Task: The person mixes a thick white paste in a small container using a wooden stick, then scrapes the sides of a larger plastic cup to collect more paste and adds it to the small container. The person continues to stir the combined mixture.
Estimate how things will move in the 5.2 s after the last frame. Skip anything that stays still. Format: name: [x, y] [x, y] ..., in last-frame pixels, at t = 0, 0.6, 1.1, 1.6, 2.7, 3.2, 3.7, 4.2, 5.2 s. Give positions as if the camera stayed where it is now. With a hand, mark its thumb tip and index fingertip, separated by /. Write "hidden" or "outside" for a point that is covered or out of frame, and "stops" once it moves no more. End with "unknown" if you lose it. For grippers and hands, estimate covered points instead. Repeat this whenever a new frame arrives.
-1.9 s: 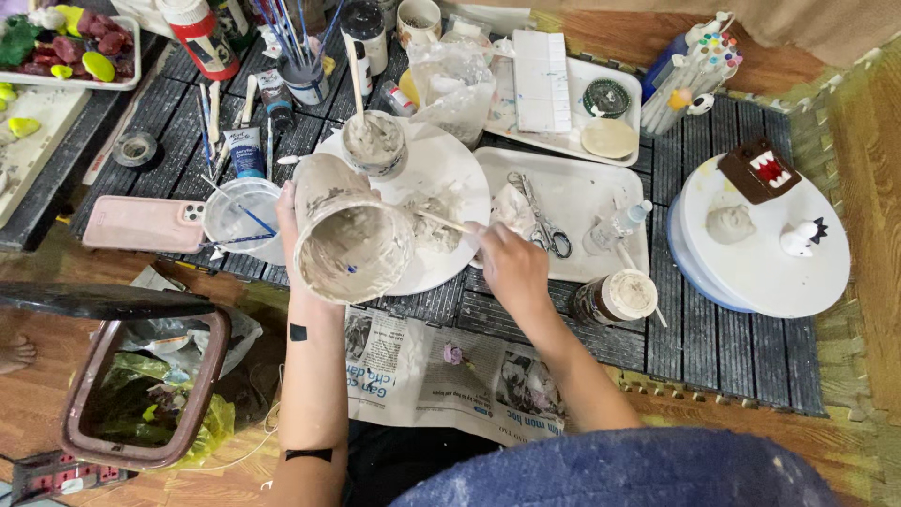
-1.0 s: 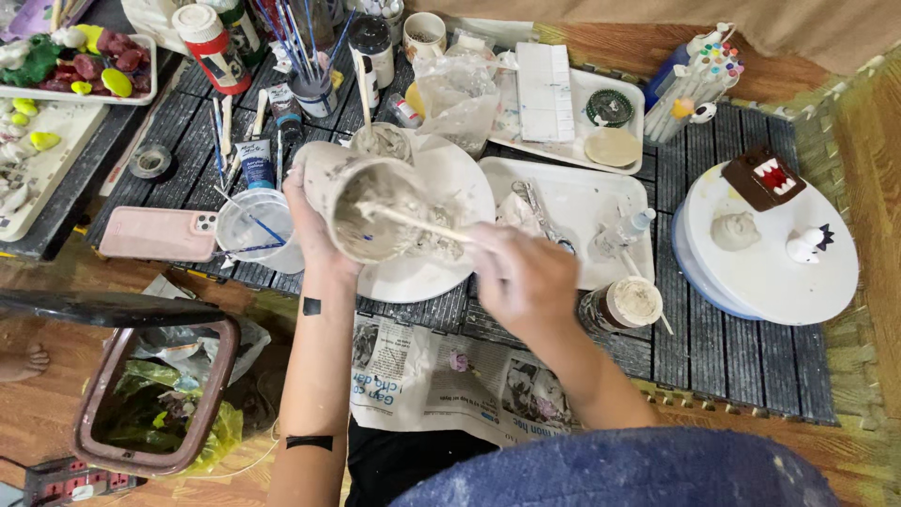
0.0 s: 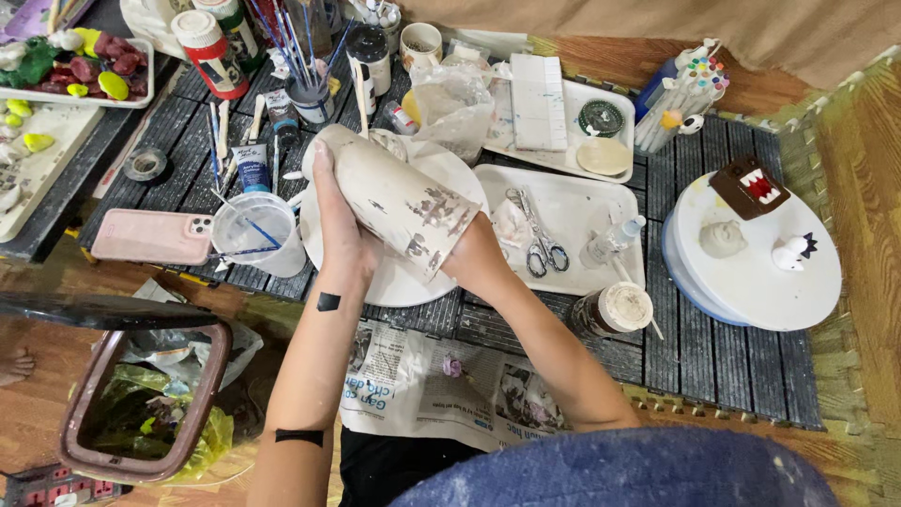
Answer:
large paste-coated plastic cup: [391, 201] [356, 163] [343, 165] [349, 180] [344, 188] [353, 184] [378, 189] [385, 182] [376, 179]
wooden scraping stick: hidden [424, 213] [474, 229] [465, 226] [468, 218] [465, 214] hidden hidden hidden
left hand: [315, 149]/[365, 140] [283, 104]/[334, 102] [263, 119]/[298, 106] [277, 134]/[313, 122] [271, 145]/[312, 131] [296, 137]/[340, 130] [323, 156]/[366, 143] [323, 141]/[365, 139] [309, 126]/[342, 120]
right hand: [421, 241]/[419, 214] [449, 221]/[437, 210] [496, 245]/[488, 233] [488, 260]/[487, 233] [491, 235]/[484, 221] [498, 231]/[488, 217] [414, 212]/[411, 199] [419, 222]/[418, 206] [407, 235]/[411, 193]

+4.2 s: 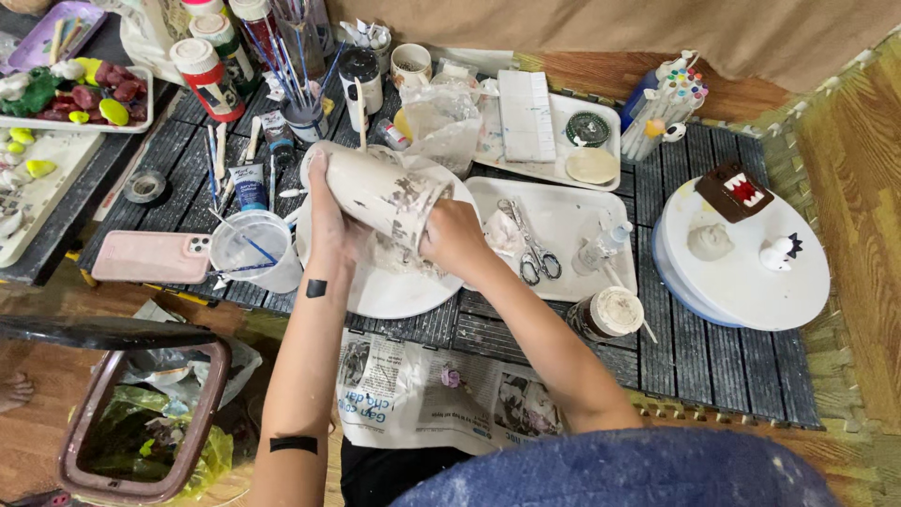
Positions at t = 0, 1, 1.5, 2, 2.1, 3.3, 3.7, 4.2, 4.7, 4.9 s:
large paste-coated plastic cup: [377, 194] [368, 192] [357, 177] [333, 207] [331, 212] [327, 241] [329, 238] [331, 235] [335, 229] [333, 236]
wooden scraping stick: hidden hidden [420, 240] [466, 241] [462, 238] [464, 250] [471, 238] [421, 261] [425, 258] [432, 254]
left hand: [316, 156]/[357, 153] [302, 142]/[334, 135] [289, 126]/[327, 120] [256, 158]/[305, 149] [259, 155]/[307, 146] [251, 198]/[308, 187] [252, 198]/[310, 185] [253, 191]/[314, 180] [258, 183]/[322, 177] [255, 190]/[314, 180]
right hand: [412, 232]/[410, 216] [400, 245]/[403, 204] [439, 255]/[422, 249] [491, 258]/[478, 247] [484, 252]/[477, 240] [495, 289]/[475, 252] [489, 251]/[483, 237] [441, 285]/[442, 275] [440, 275]/[440, 267] [436, 261]/[441, 254]

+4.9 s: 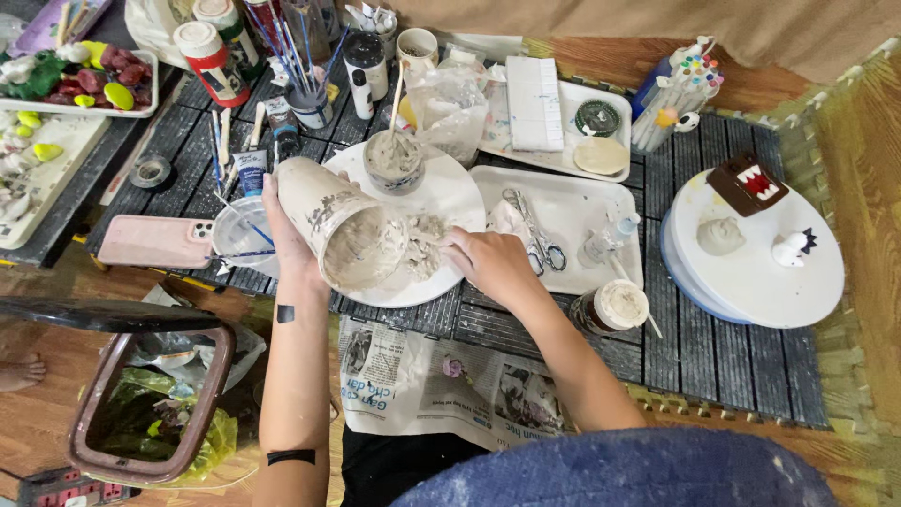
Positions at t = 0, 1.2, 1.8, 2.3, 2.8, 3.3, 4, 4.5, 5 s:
large paste-coated plastic cup: [339, 224] [369, 218] [362, 197] [360, 199] [368, 194] [356, 185] [378, 193] [377, 199] [376, 201]
wooden scraping stick: [439, 244] hidden hidden [386, 216] hidden hidden hidden hidden hidden
left hand: [261, 177]/[321, 167] [296, 164]/[347, 158] [302, 136]/[349, 136] [292, 140]/[345, 141] [306, 141]/[353, 141] [281, 130]/[334, 124] [295, 143]/[347, 127] [302, 145]/[356, 137] [307, 145]/[357, 136]
right hand: [443, 251]/[448, 243] [405, 255]/[396, 236] [411, 239]/[379, 214] [414, 251]/[397, 214] [403, 223]/[403, 218] [394, 223]/[391, 210] [409, 222]/[393, 230] [405, 232]/[399, 249] [404, 243]/[406, 259]

